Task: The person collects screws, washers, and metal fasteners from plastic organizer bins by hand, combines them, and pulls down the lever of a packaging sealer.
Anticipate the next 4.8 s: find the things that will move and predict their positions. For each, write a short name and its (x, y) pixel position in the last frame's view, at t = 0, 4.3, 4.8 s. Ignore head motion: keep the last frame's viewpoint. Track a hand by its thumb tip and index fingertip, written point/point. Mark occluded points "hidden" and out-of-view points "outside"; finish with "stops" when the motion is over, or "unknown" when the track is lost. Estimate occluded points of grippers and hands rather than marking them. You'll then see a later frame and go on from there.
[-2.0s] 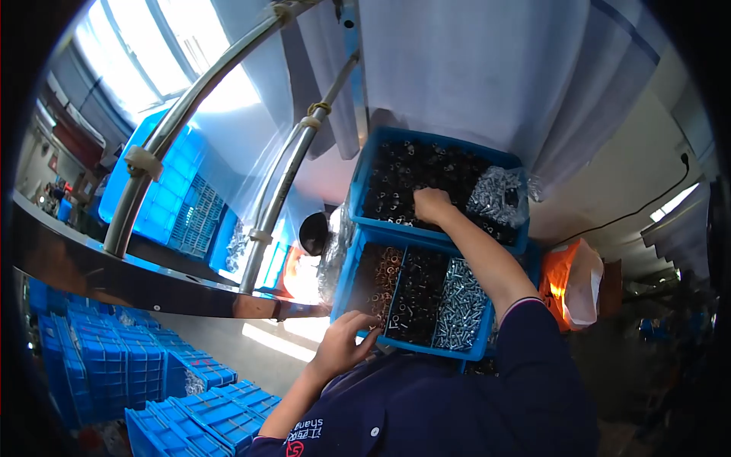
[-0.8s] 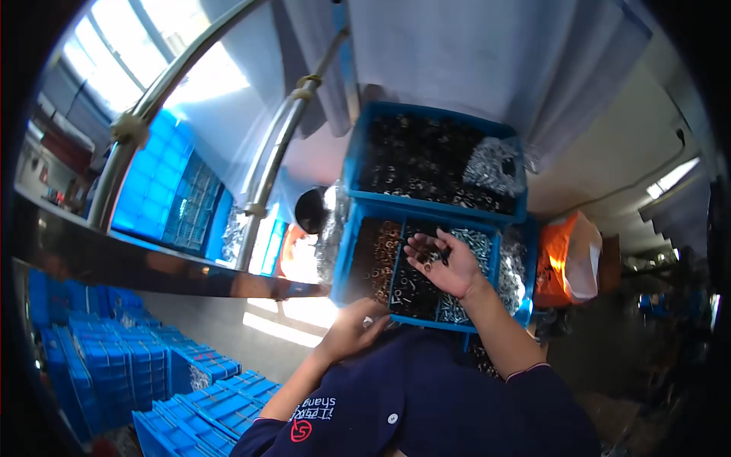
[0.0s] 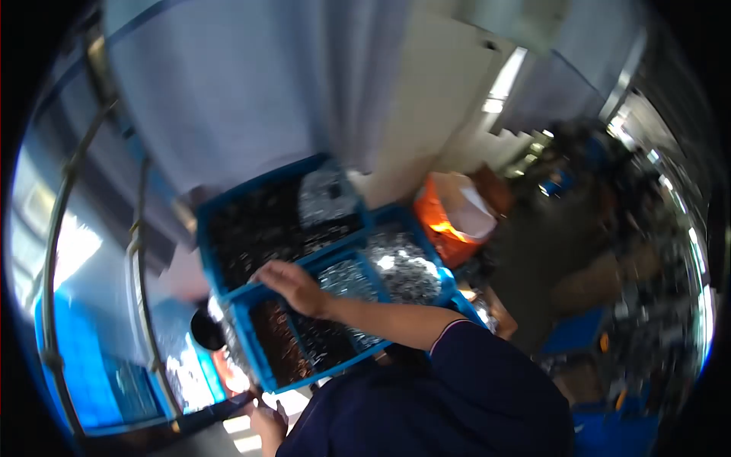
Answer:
left hand: (277, 405)/(252, 388) (130, 345)/(124, 337) unknown
right hand: (264, 275)/(256, 282) (372, 293)/(367, 303) unknown

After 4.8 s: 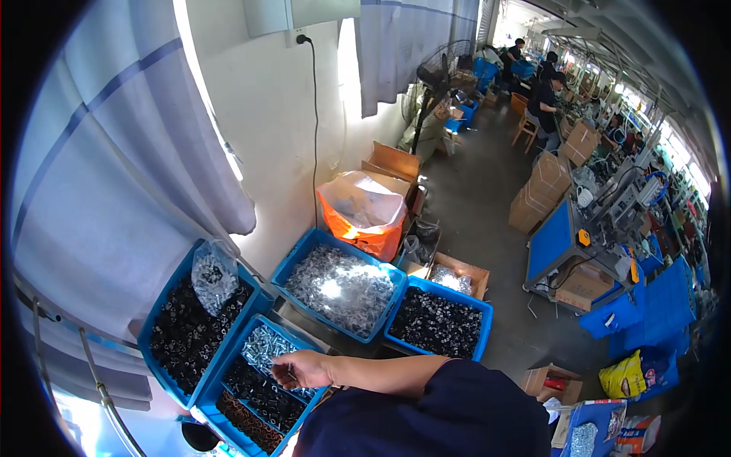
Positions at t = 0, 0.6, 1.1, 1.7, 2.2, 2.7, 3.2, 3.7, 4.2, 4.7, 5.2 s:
handful of screws and fasteners: hidden hidden hidden hidden (283, 387) (282, 390) (286, 386) (289, 388) (289, 377) (212, 273) hidden

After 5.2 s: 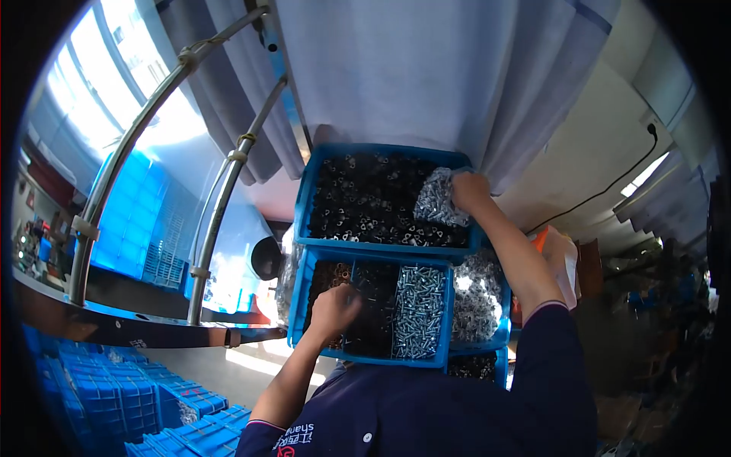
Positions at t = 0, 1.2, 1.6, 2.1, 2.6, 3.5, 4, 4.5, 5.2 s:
handful of screws and fasteners: hidden (389, 299) (406, 320) hidden hidden hidden hidden hidden hidden
handful of screws and fasteners: hidden hidden hidden hidden hidden hidden (432, 330) (467, 200) (460, 252)
left hand: (358, 299)/(351, 297) (362, 332)/(358, 321) (392, 323)/(398, 313) (291, 366)/(290, 359) (286, 352)/(281, 327) (333, 314)/(328, 307) (323, 317)/(324, 315) (322, 325)/(327, 321) (330, 299)/(330, 308)
right hand: (456, 188)/(459, 188) (392, 281)/(376, 283) (412, 303)/(400, 303) (262, 241)/(265, 249) (339, 264)/(337, 254) (416, 333)/(418, 326) (433, 328)/(430, 322) (462, 199)/(463, 202) (462, 228)/(458, 236)

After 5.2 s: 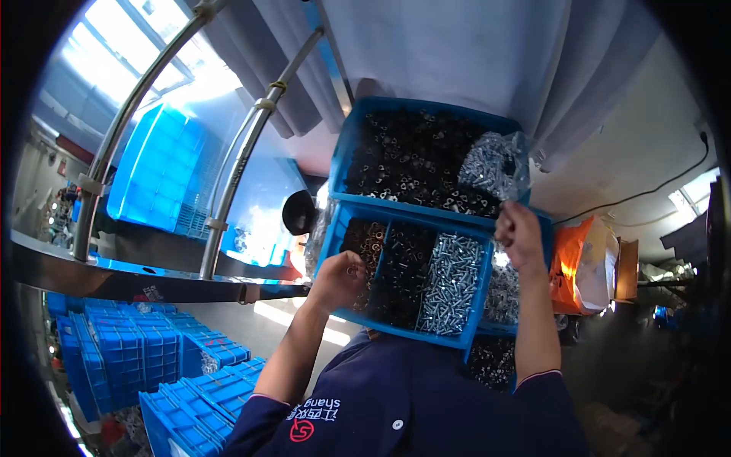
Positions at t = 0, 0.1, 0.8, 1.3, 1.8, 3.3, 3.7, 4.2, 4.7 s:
handful of screws and fasteners: (504, 226) (499, 244) (478, 210) (462, 186) (428, 172) hidden hidden hidden hidden
left hand: (359, 261)/(358, 270) (375, 240)/(373, 261) (384, 268)/(369, 269) (374, 278)/(366, 280) (342, 317)/(341, 323) (301, 321)/(299, 304) (309, 316)/(303, 280) (333, 316)/(341, 307) (352, 337)/(355, 329)
right hand: (509, 200)/(504, 209) (501, 222)/(494, 231) (515, 189)/(522, 187) (457, 164)/(451, 177) (423, 167)/(422, 173) (280, 193)/(292, 198) (351, 199)/(343, 191) (440, 294)/(440, 278) (315, 230)/(315, 220)

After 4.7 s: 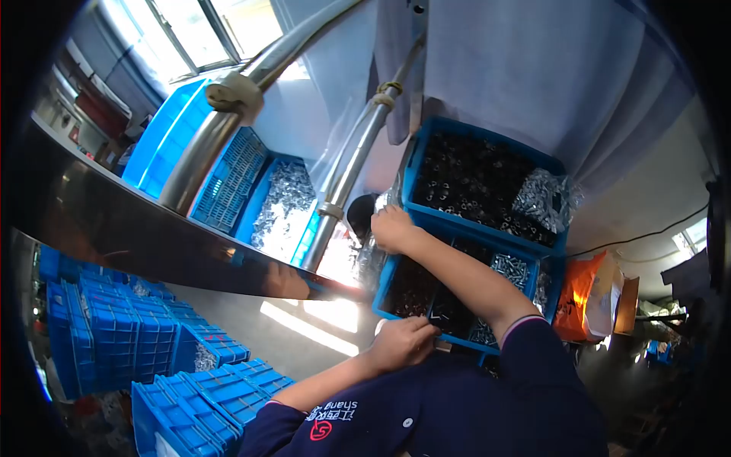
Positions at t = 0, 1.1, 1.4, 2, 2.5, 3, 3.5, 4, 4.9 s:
handful of screws and fasteners: hidden hidden (510, 309) (492, 311) (562, 205) (559, 207) (556, 210) (540, 212) (507, 215)
left hand: (429, 342)/(436, 334) (413, 299)/(416, 294) (425, 287)/(420, 286) (440, 268)/(435, 277) (458, 281)/(447, 277) (441, 261)/(446, 273) (475, 231)/(470, 246) (418, 289)/(421, 292) (400, 306)/(414, 304)
right hand: (381, 236)/(381, 227) (497, 320)/(493, 306) (505, 310)/(505, 303) (488, 313)/(492, 308) (558, 204)/(559, 205) (560, 215)/(559, 213) (554, 190)/(553, 200) (457, 180)/(465, 181) (507, 190)/(503, 208)

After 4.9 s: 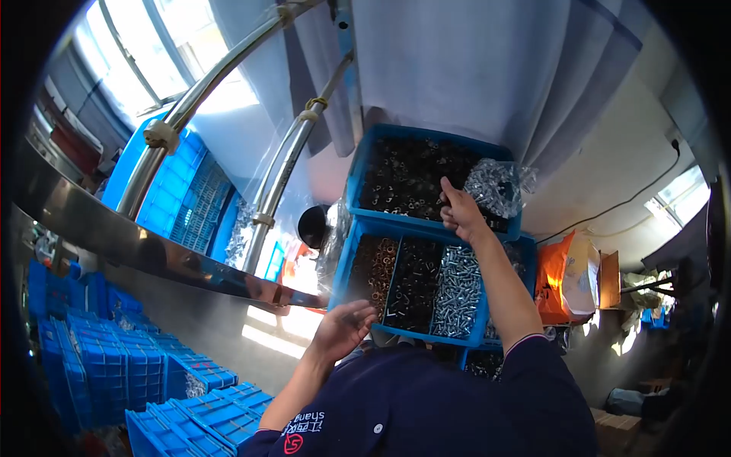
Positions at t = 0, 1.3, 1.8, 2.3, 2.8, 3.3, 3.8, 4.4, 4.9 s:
handful of screws and fasteners: hidden hidden hidden hidden hidden (469, 205) (450, 170) (473, 284) hidden
left hand: (349, 305)/(363, 303) (323, 323)/(323, 317) (319, 322)/(312, 297) (387, 291)/(391, 278) (382, 286)/(375, 281) (352, 288)/(357, 297) (388, 271)/(388, 269) (416, 266)/(410, 258) (456, 313)/(461, 306)
right hand: (442, 182)/(442, 200) (311, 201)/(304, 214) (442, 269)/(447, 254) (447, 316)/(447, 307) (458, 312)/(457, 303) (466, 196)/(463, 202) (447, 167)/(446, 171) (479, 282)/(469, 285) (460, 285)/(450, 286)

